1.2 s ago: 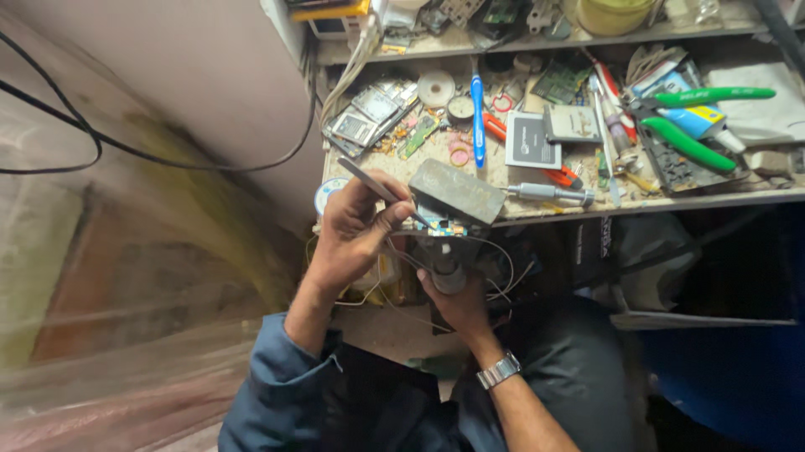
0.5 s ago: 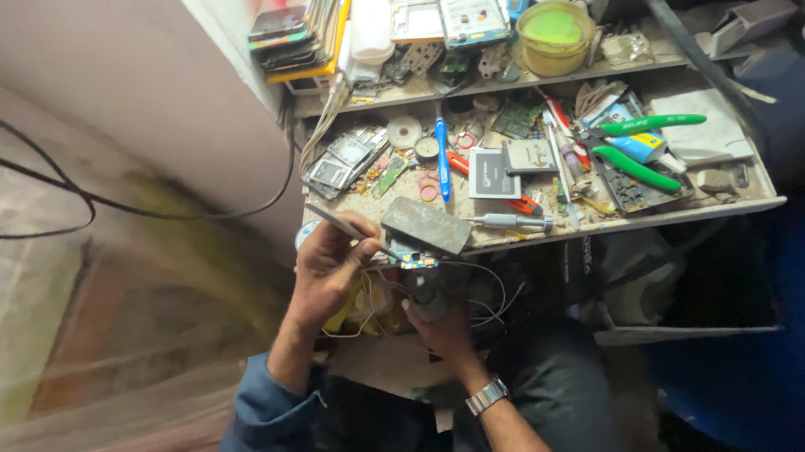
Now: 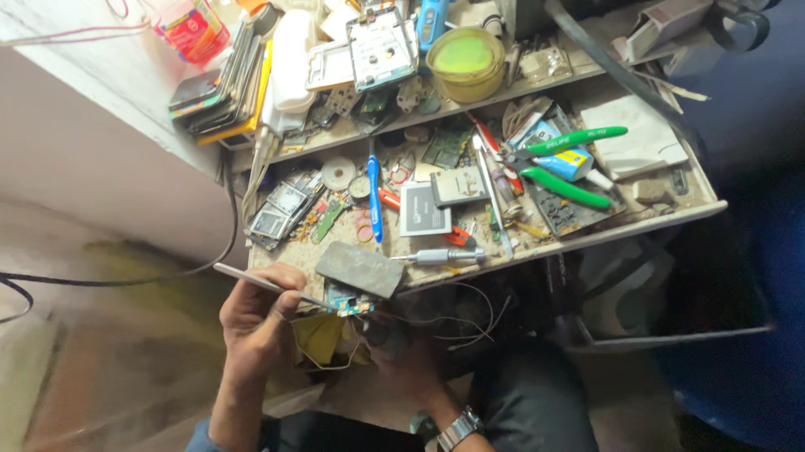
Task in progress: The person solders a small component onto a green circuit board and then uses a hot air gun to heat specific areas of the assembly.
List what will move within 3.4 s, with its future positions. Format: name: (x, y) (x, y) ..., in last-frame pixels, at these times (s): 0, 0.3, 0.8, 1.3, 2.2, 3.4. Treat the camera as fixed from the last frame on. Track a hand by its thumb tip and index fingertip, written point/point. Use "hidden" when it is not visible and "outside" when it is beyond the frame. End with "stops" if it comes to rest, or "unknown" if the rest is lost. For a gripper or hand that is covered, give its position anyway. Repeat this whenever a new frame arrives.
metal tweezers: (272, 286) (280, 281) (281, 285) (298, 271) (305, 274) (307, 275)
hot air gun handpiece: (384, 338) (390, 334) (396, 338) (401, 331) stops
left hand: (299, 296)/(290, 283) (304, 293)/(296, 281) (303, 292)/(297, 281) (322, 281)/(314, 270) (329, 288)/(323, 274) (333, 289)/(327, 277)
right hand: (367, 343)/(369, 313) (377, 344)/(384, 306) (368, 339)/(371, 309) (373, 341)/(388, 310) (370, 337)/(382, 322) (369, 336)/(381, 318)

